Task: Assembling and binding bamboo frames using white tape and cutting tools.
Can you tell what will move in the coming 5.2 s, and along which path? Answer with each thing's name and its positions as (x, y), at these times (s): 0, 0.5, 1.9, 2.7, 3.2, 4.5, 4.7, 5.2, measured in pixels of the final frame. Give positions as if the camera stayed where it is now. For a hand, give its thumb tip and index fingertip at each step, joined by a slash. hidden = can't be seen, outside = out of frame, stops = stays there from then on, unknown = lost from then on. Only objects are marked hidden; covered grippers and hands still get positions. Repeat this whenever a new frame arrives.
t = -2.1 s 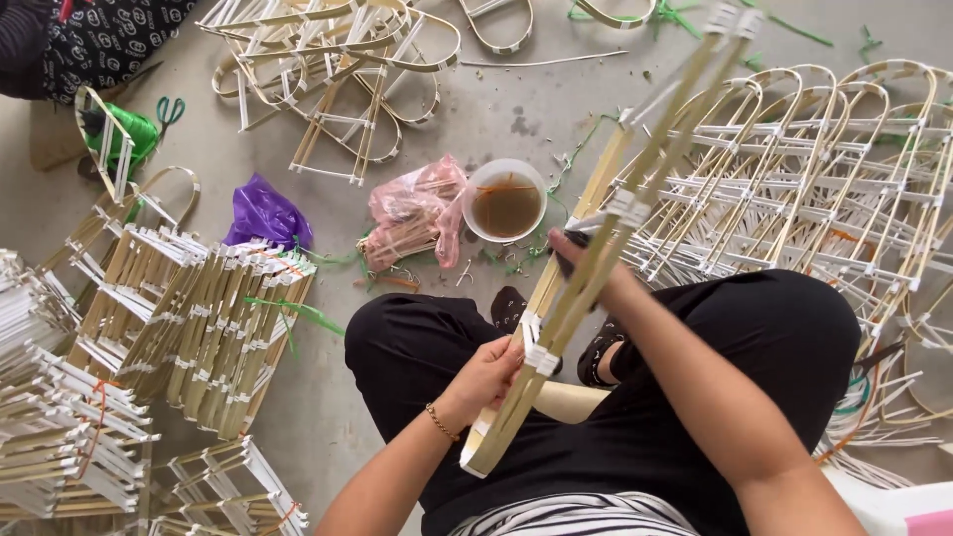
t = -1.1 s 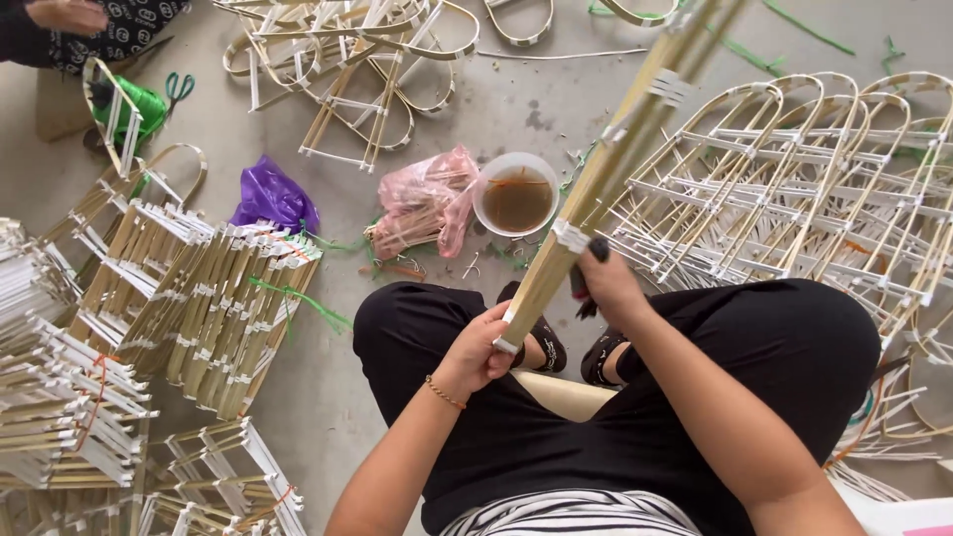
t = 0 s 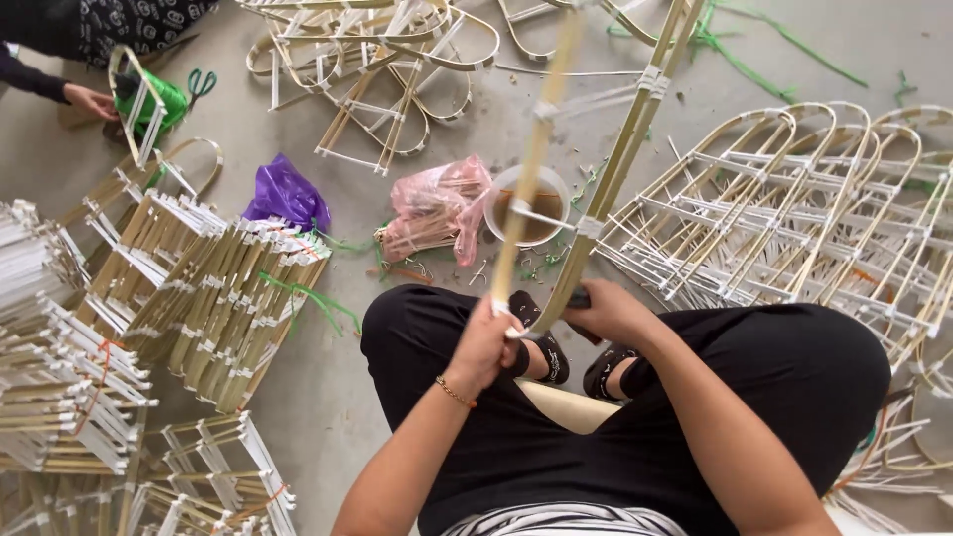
arched bamboo frame with white rungs: (588, 134) (574, 133) (353, 5) hidden hidden hidden hidden hidden
dark grey cloth: (578, 302) (622, 251) (663, 217) outside outside stops
arched bamboo frame with white rungs: (697, 201) (697, 201) (697, 201) (697, 201) (697, 201) (683, 236) (665, 217) (616, 214)
left hand: (512, 317)/(512, 307) (505, 321)/(479, 292) (399, 83)/(369, 80) (461, 269)/(457, 264) (454, 277)/(448, 273) (464, 268)/(459, 265) (465, 265)/(460, 261) (504, 167)/(514, 106)
right hand: (557, 308)/(567, 303) (609, 242)/(609, 222) (650, 208)/(668, 183) outside (780, 313)/(814, 286) (724, 279)/(743, 264) (712, 260)/(728, 239) (732, 270)/(745, 236)

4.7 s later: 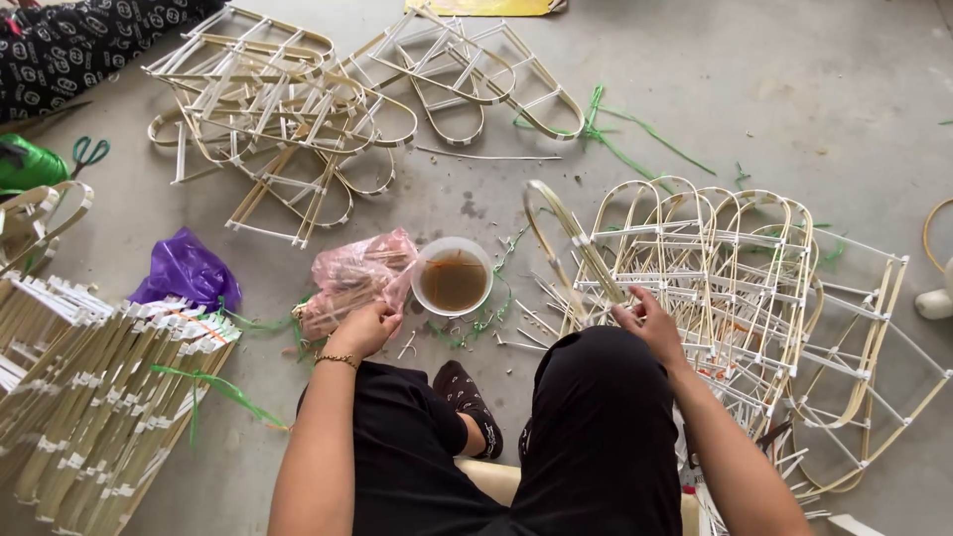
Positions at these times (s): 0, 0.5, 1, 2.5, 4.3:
arched bamboo frame with white rungs: (578, 275) (544, 271) (498, 321) (519, 359) (341, 278)
left hand: (399, 317)/(393, 313) (454, 225)/(465, 173) (480, 313)/(475, 262) (498, 346)/(494, 354) (210, 277)/(229, 305)
right hand: (618, 314)/(629, 295) (640, 320)/(648, 292) (527, 339)/(521, 288) (539, 346)/(545, 363) (705, 473)/(738, 466)

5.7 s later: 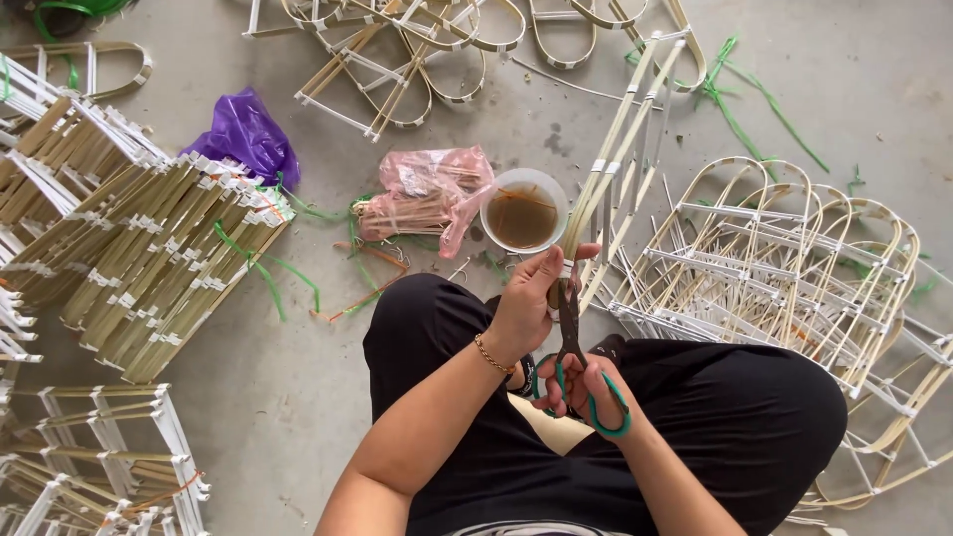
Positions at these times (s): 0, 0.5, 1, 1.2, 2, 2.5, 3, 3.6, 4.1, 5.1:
arched bamboo frame with white rungs: (610, 179) (591, 181) (602, 171) (603, 174) (626, 177) (575, 241) (571, 280) (554, 251) (576, 283) (583, 284)
green-handled scissors: (573, 365) (579, 362) (580, 362) (576, 361) (589, 359) (581, 380) (611, 361) (597, 374) (588, 387) (583, 379)
left hand: (557, 249)/(593, 250) (551, 249)/(588, 245) (553, 252)/(586, 248) (555, 255)/(589, 250) (570, 268)/(602, 275) (549, 230)/(579, 233) (576, 265)/(589, 231) (571, 251)/(571, 191) (559, 227)/(628, 237) (570, 247)/(634, 253)
right hand: (600, 363)/(544, 374) (602, 358)/(549, 373) (597, 362)/(550, 375) (594, 365)/(547, 378) (606, 356)/(571, 379) (596, 386)/(565, 406) (633, 369)/(582, 384) (622, 383)/(572, 391) (613, 401)/(567, 409) (603, 385)/(570, 408)

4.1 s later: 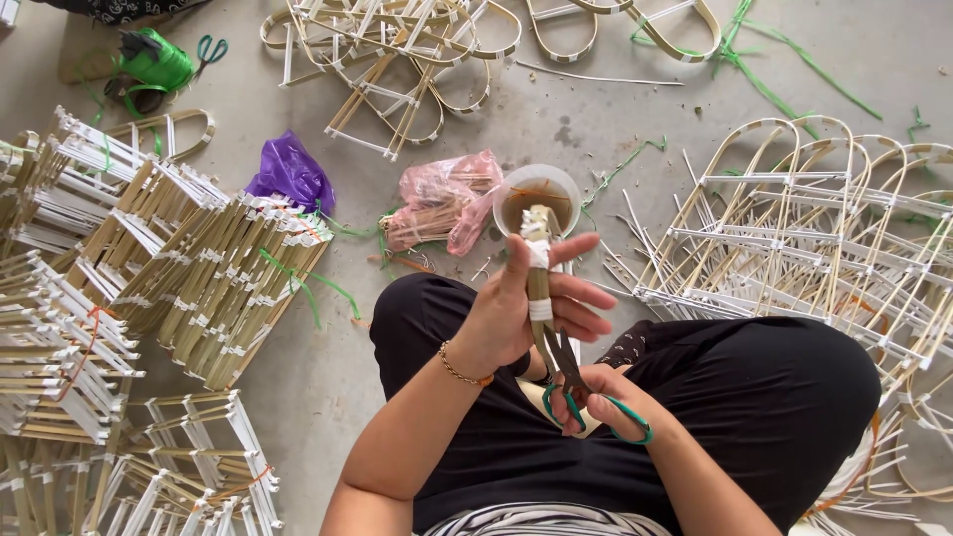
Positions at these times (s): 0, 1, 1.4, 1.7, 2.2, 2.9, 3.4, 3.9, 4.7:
arched bamboo frame with white rungs: (541, 290) (552, 290) (554, 291) (548, 293) (550, 298) (557, 309) (595, 313) (628, 293) (602, 337)
green-handled scissors: (578, 390) (575, 383) (579, 378) (569, 382) (573, 387) (913, 353) hidden hidden hidden
left hand: (510, 241)/(589, 238) (530, 256)/(602, 252) (529, 261)/(597, 251) (515, 259)/(581, 244) (520, 263)/(585, 250) (573, 277)/(590, 253) (602, 260)/(617, 247) (625, 268)/(614, 191) (609, 236)/(648, 200)
right hand: (598, 402)/(565, 415) (592, 387)/(570, 413) (608, 381)/(561, 411) (596, 386)/(552, 416) (574, 389)/(567, 410) (867, 366)/(908, 372) (698, 321)/(739, 265) (708, 249)/(688, 221) (728, 286)/(742, 283)

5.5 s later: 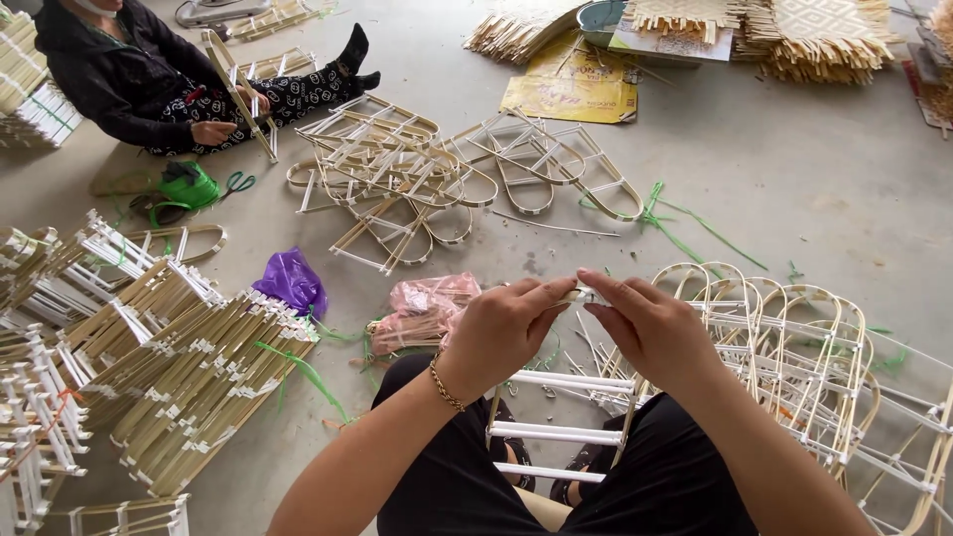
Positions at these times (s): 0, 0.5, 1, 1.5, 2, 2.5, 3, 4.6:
arched bamboo frame with white rungs: (563, 387) (552, 354) (544, 349) (548, 343) (631, 285) (590, 356) (577, 363) hidden
left hand: (562, 307)/(575, 276) (549, 248)/(550, 240) (547, 230)/(546, 226) (544, 229)/(544, 228) (525, 224)/(550, 231) (548, 353)/(533, 328) (543, 278)/(557, 236) unknown
right hand: (589, 312)/(582, 272) (587, 251)/(598, 246) (593, 239)/(597, 237) (591, 238)/(595, 229) (572, 316)/(575, 254) (693, 314)/(661, 362) (658, 300)/(647, 259) (734, 504)/(739, 517)

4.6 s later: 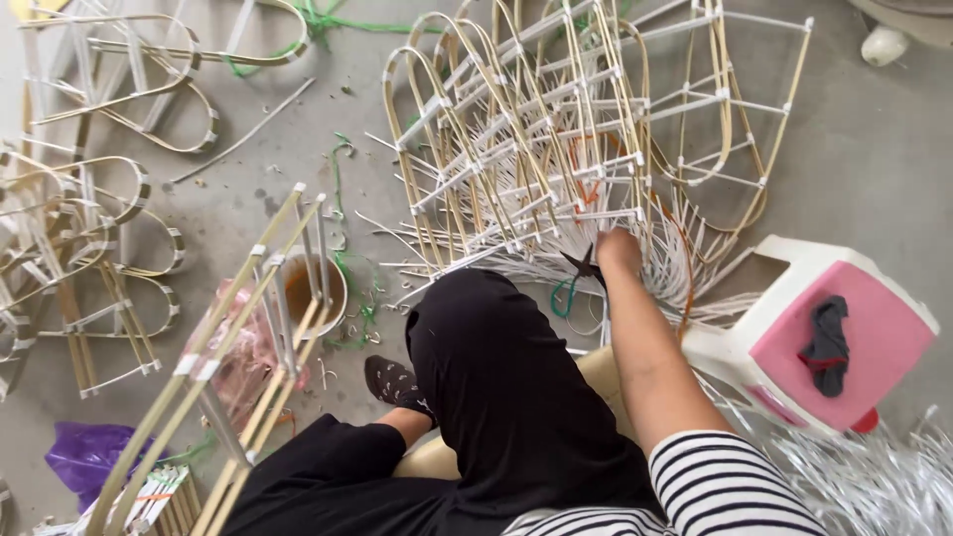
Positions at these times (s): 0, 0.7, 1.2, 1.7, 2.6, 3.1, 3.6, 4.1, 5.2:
arched bamboo frame with white rungs: hidden (302, 466) outside outside outside outside outside outside outside
long white binding strip: hidden (362, 331) outside outside (312, 450) outside outside outside outside
right hand: (602, 235)/(612, 239) (408, 430)/(409, 417) outside (426, 465)/(390, 483) (341, 415)/(322, 416) outside outside outside (315, 393)/(333, 389)

